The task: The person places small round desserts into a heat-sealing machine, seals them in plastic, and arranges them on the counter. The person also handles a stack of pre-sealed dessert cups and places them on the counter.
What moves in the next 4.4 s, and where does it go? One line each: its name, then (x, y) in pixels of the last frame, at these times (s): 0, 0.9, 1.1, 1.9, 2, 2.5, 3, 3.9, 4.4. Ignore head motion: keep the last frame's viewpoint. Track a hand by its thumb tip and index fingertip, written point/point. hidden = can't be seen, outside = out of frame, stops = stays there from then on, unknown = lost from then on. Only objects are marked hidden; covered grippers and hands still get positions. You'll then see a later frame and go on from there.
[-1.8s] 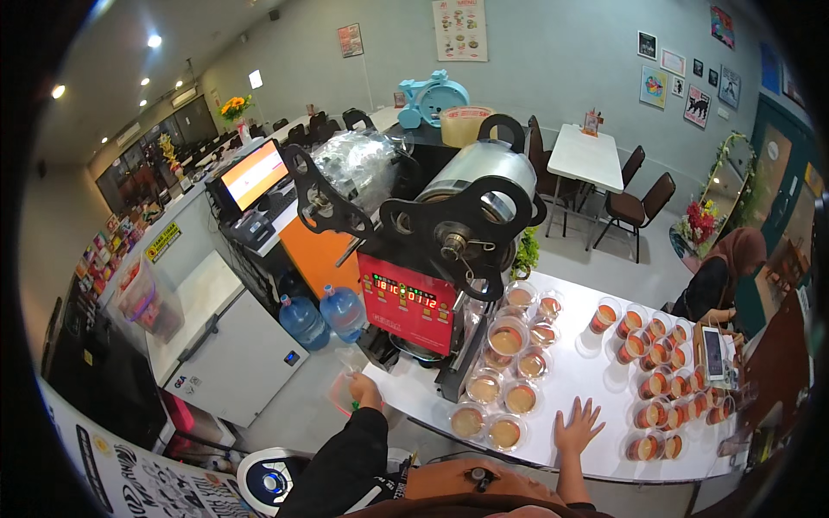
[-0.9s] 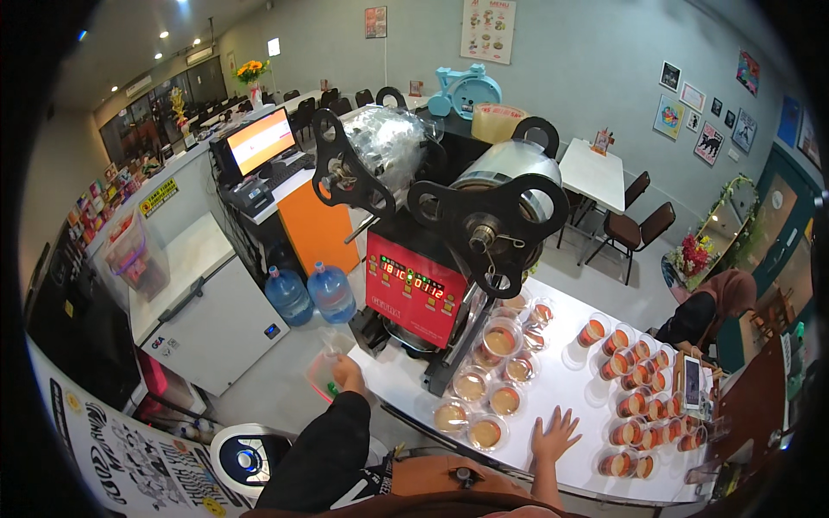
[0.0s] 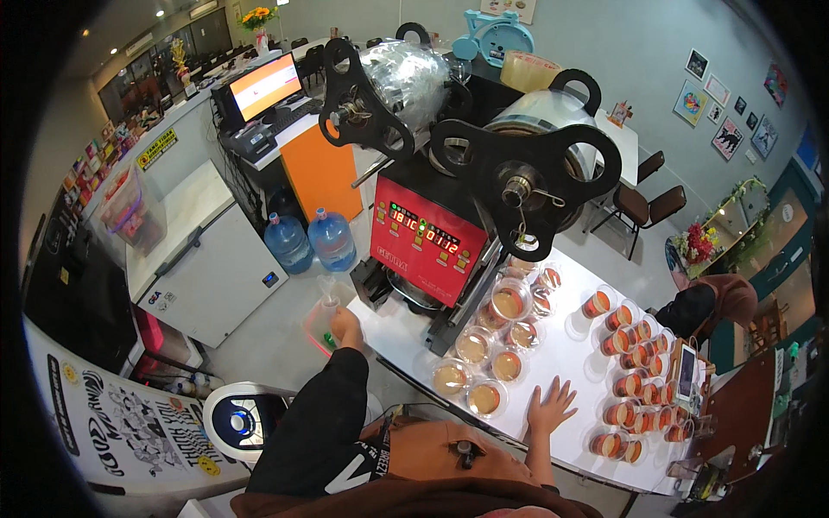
left hand: (336, 307)/(343, 319) (337, 307)/(344, 319) (337, 307)/(344, 319) (336, 308)/(343, 320) (338, 307)/(345, 319) (337, 307)/(343, 319) (338, 307)/(344, 318) (338, 307)/(345, 317) (356, 321)/(343, 306)

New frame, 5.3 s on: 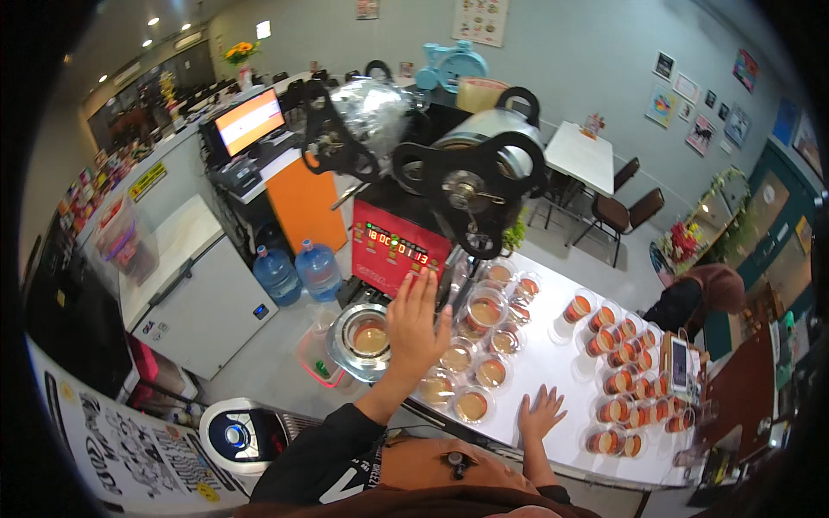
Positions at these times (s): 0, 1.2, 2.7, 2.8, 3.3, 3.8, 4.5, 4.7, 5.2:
left hand: (448, 311)/(430, 273) (381, 369)/(375, 346) (350, 331)/(334, 323) stops

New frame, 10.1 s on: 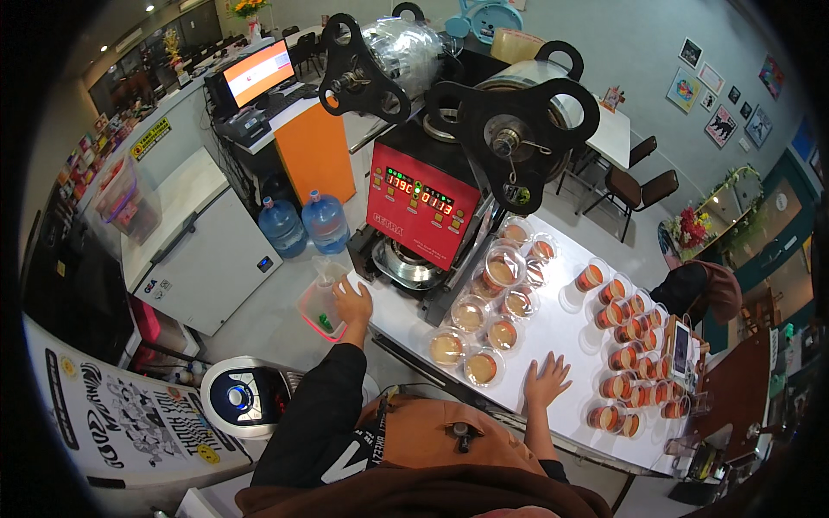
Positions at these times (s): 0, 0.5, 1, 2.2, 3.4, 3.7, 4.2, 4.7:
clear plastic cup of caramel dessert: hidden (398, 268) hidden (423, 303) (470, 308) (477, 301) stops
clear plastic cup of caramel dessert: (602, 418) (602, 418) (602, 418) (602, 418) (559, 379) (507, 351) (417, 281) (397, 293)
left hand: (361, 284)/(343, 275) (384, 287)/(375, 270) (410, 283)/(398, 258) (443, 328)/(424, 287) (491, 347)/(496, 321) (500, 382)/(491, 319) (412, 290)/(357, 245) (394, 299)/(357, 261)
right hand: (534, 363)/(552, 354) (534, 364)/(552, 355) (533, 365)/(551, 355) (544, 375)/(563, 372) (541, 380)/(574, 377) (472, 379)/(510, 334) (454, 334)/(505, 293) (458, 318)/(507, 288)

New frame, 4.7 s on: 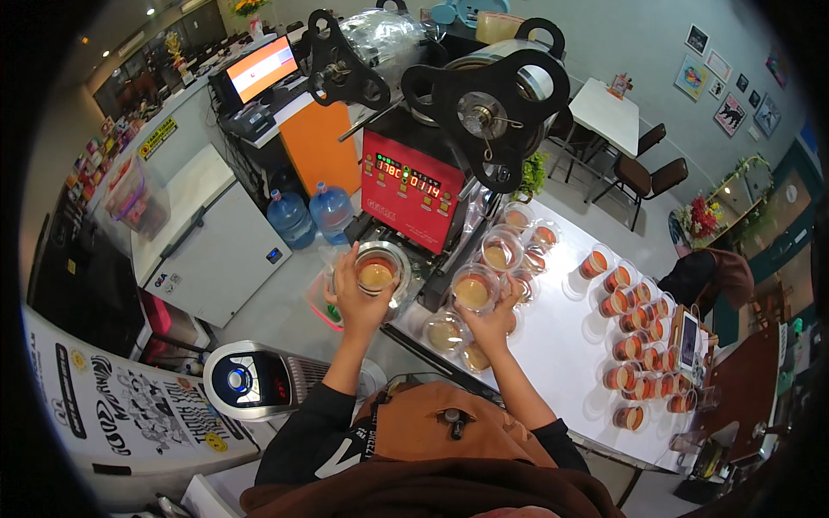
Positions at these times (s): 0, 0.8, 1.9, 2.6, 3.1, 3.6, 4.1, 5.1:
clear plastic cup of caramel dessert: (377, 272) (367, 248) (367, 248) (367, 248) hidden hidden hidden hidden
left hand: (392, 284)/(354, 247) (409, 277)/(359, 249) (381, 250)/(348, 234) (352, 275)/(341, 267) stops
right hand: (457, 304)/(506, 273) (506, 351)/(569, 339) (514, 352)/(546, 346) (513, 353)/(539, 343) (510, 354)/(524, 345) (509, 353)/(513, 350) stops

